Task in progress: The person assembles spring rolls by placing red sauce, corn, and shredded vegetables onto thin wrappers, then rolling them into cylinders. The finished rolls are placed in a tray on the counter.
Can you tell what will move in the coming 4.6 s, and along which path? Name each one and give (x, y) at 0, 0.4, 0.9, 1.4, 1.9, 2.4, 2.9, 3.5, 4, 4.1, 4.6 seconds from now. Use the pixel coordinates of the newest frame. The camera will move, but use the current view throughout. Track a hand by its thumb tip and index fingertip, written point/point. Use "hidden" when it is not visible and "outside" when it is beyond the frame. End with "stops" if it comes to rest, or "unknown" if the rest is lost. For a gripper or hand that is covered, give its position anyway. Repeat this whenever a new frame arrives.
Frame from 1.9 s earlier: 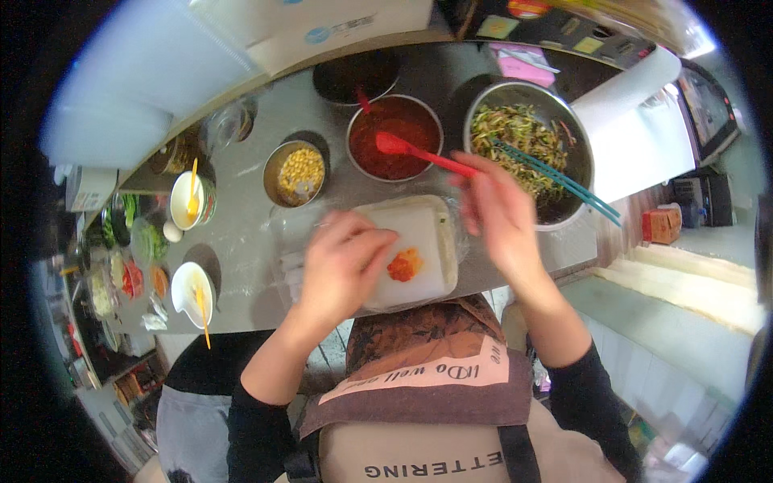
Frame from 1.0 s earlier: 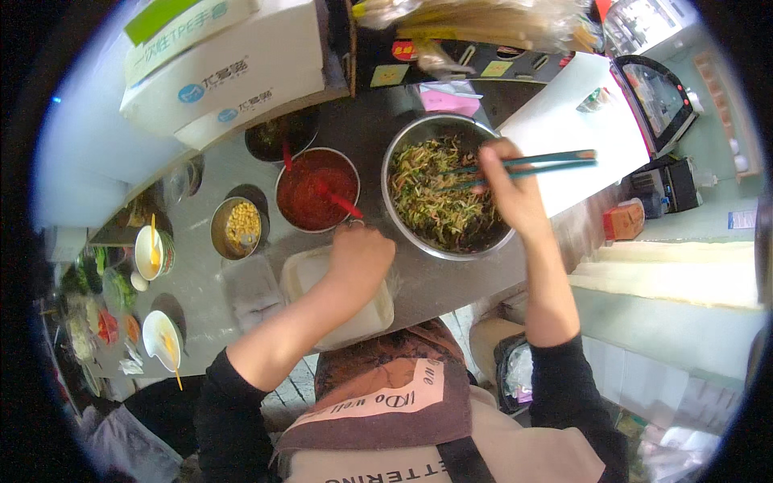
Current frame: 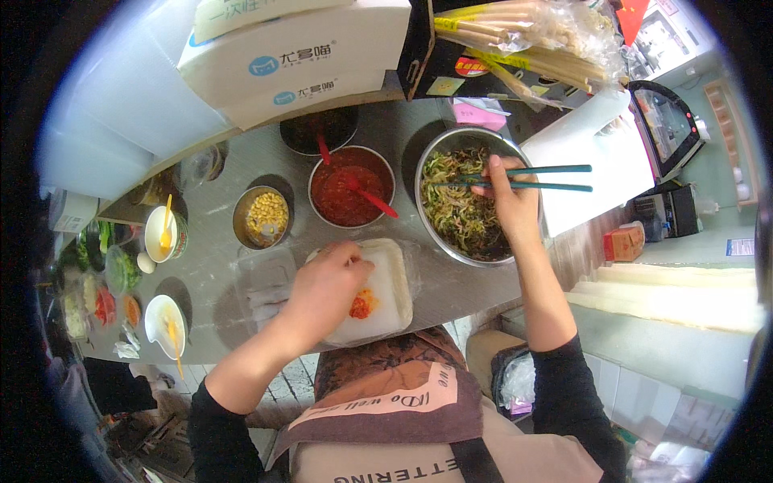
pair of teal chopsticks: (522, 179) (522, 173) (588, 191) (428, 291) (541, 274) (522, 210) (544, 210) (541, 215) (451, 326) (529, 310) (521, 218)
left hand: (347, 275)/(348, 272) (265, 223)/(266, 208) (271, 225)/(268, 206) (272, 222)/(277, 214) (265, 215)/(268, 209) (262, 216)/(266, 208) (279, 235)/(280, 224) (360, 297)/(367, 289) (351, 282)/(361, 273) (348, 281)/(357, 274) (340, 318)/(343, 306)
right hand: (498, 160)/(490, 170) (499, 153)/(489, 166) (597, 160)/(575, 176) (385, 295)/(389, 296) (502, 252)/(490, 256) (544, 192)/(524, 200) (584, 192)/(560, 198) (559, 196)/(543, 203) (446, 323)/(453, 322) (534, 291)/(522, 288) (588, 233)/(582, 227)

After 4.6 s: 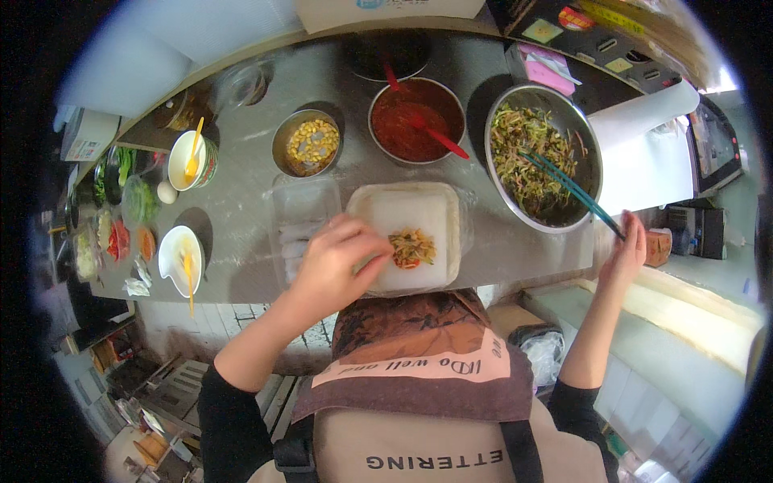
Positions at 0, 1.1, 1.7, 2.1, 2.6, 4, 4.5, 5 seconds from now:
left hand: (381, 264)/(388, 251) (408, 294)/(400, 282) (404, 284)/(399, 280) (329, 347)/(326, 340) (394, 285)/(392, 271) (387, 214)/(386, 203) (406, 251)/(400, 208) (402, 241)/(399, 223)
right hand: (638, 223)/(632, 215) (439, 289)/(441, 281) (434, 288)/(435, 279) (438, 283)/(436, 275) (440, 274)/(434, 259) (426, 218)/(421, 210) (424, 240)/(419, 216) (424, 241)/(421, 222)

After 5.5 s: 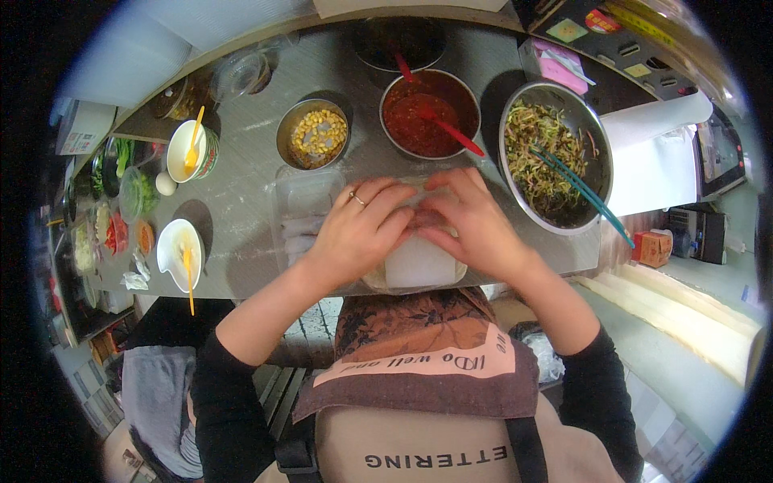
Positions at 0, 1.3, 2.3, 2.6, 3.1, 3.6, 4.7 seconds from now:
red plastic spoon: (457, 134) (457, 134) (457, 134) (457, 134) (457, 134) (455, 137) (466, 177)
thin white spring roll wrapper: (418, 217) (407, 196) (301, 208) (314, 208) stops
left hand: (403, 232)/(405, 212) (404, 209)/(400, 175) (330, 255)/(319, 252) (333, 255)/(319, 251) (355, 259)/(342, 248) (401, 294)/(415, 265) (389, 300)/(396, 282)
right hand: (430, 229)/(428, 207) (481, 235)/(481, 210) (328, 210)/(322, 199) (338, 205)/(331, 196) (476, 167)/(485, 123) (436, 137)/(437, 126) (531, 195)/(512, 187)

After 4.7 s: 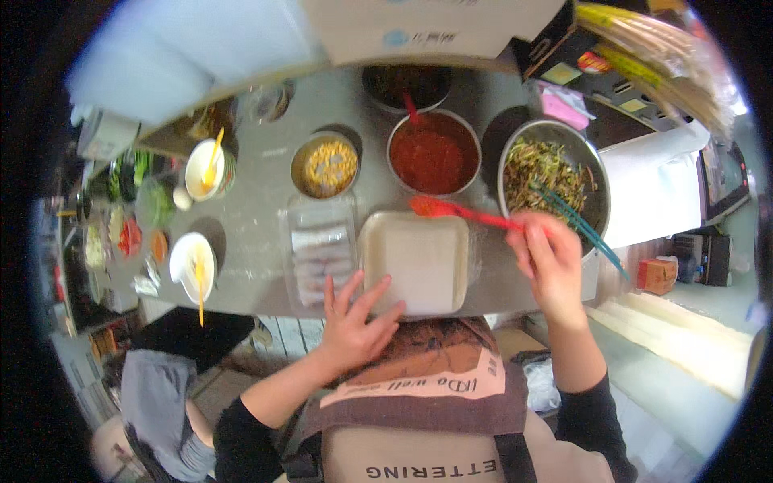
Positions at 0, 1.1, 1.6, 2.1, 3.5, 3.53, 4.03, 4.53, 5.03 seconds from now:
red plastic spoon: (465, 214) (430, 176) stops
pair of teal chopsticks: (585, 227) (585, 227) (602, 215) (618, 213) (641, 217) (644, 217) (543, 251) (516, 298) (562, 306)
left hand: (390, 325)/(398, 309) (327, 169)/(341, 163) (330, 188)/(332, 179) (326, 182)/(329, 175) (320, 166)/(319, 156) (318, 165)/(318, 155) (332, 181)/(341, 173) (330, 167)/(333, 160) (417, 264)/(419, 255)
right hand: (525, 232)/(507, 223) (552, 265)/(538, 245) (583, 196)/(585, 201) (593, 190)/(588, 195) (653, 192)/(638, 197) (659, 196)/(645, 201) (560, 213)/(541, 239) (483, 285)/(484, 288) (546, 297)/(541, 295)

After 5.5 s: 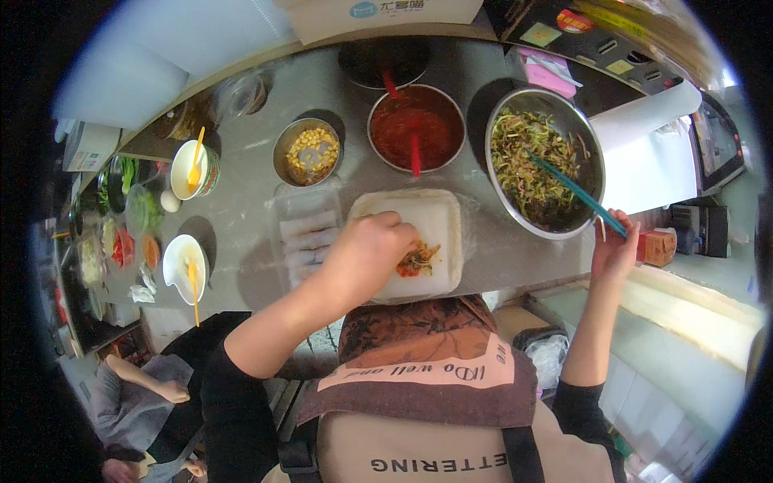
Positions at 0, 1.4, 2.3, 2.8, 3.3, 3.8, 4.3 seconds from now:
thin white spring roll wrapper: (417, 252) (415, 254) (414, 253) (413, 250) (413, 239) (413, 238) (398, 246)
left hand: (406, 248)/(408, 242) (393, 303)/(394, 288) (393, 297)/(391, 292) (395, 283)/(391, 279) (391, 228)/(390, 216) (407, 255)/(403, 209) (394, 260)/(391, 243)
right hand: (637, 225)/(620, 214) (448, 247)/(433, 238) (444, 294)/(446, 287) (446, 269)/(444, 258) (442, 221)/(436, 216) (431, 237)/(421, 217) (415, 258)/(412, 246)

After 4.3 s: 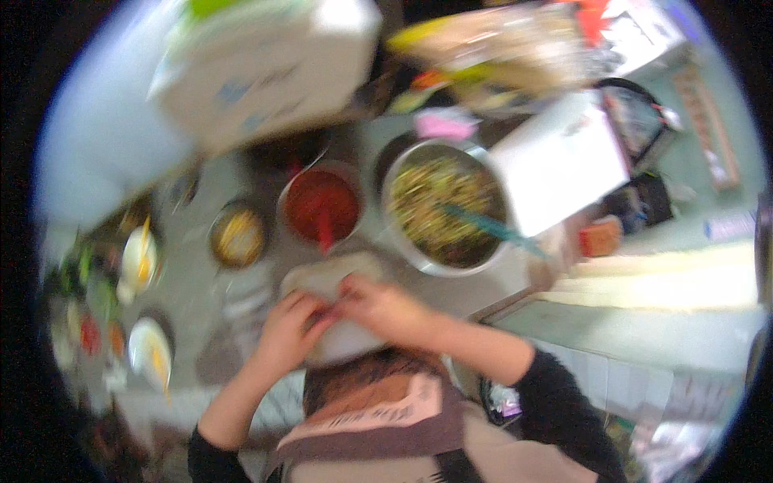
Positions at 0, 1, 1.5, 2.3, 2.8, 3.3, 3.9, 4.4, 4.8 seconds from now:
red plastic spoon: (296, 164) (296, 164) (296, 164) (296, 164) (296, 164) (296, 164) (289, 214) (301, 209) (319, 204)
metal bowl of red sauce: (321, 204) (321, 204) (321, 204) (321, 204) (321, 204) (319, 205) (328, 132) stops
metal bowl of green sauce: (290, 150) (290, 150) (290, 150) (290, 150) (290, 150) (304, 151) (285, 190) (303, 205) (310, 202)
thin white spring roll wrapper: (331, 309) (340, 270) (318, 309) (221, 300) (224, 299) (232, 293) stops
left hand: (330, 322)/(325, 308) (328, 302)/(332, 288) (332, 310)/(313, 265) (269, 323)/(260, 313) (266, 324)/(256, 316) (275, 151)/(260, 142) (259, 215)/(248, 195) (290, 247)/(265, 217) (299, 242)/(272, 214)
right hand: (348, 317)/(343, 307) (367, 282)/(359, 267) (371, 314)/(364, 302) (261, 290)/(255, 272) (274, 292)/(266, 286) (335, 273)/(313, 249) (327, 261)/(318, 232) (319, 213)/(315, 204) (358, 194)/(342, 196)

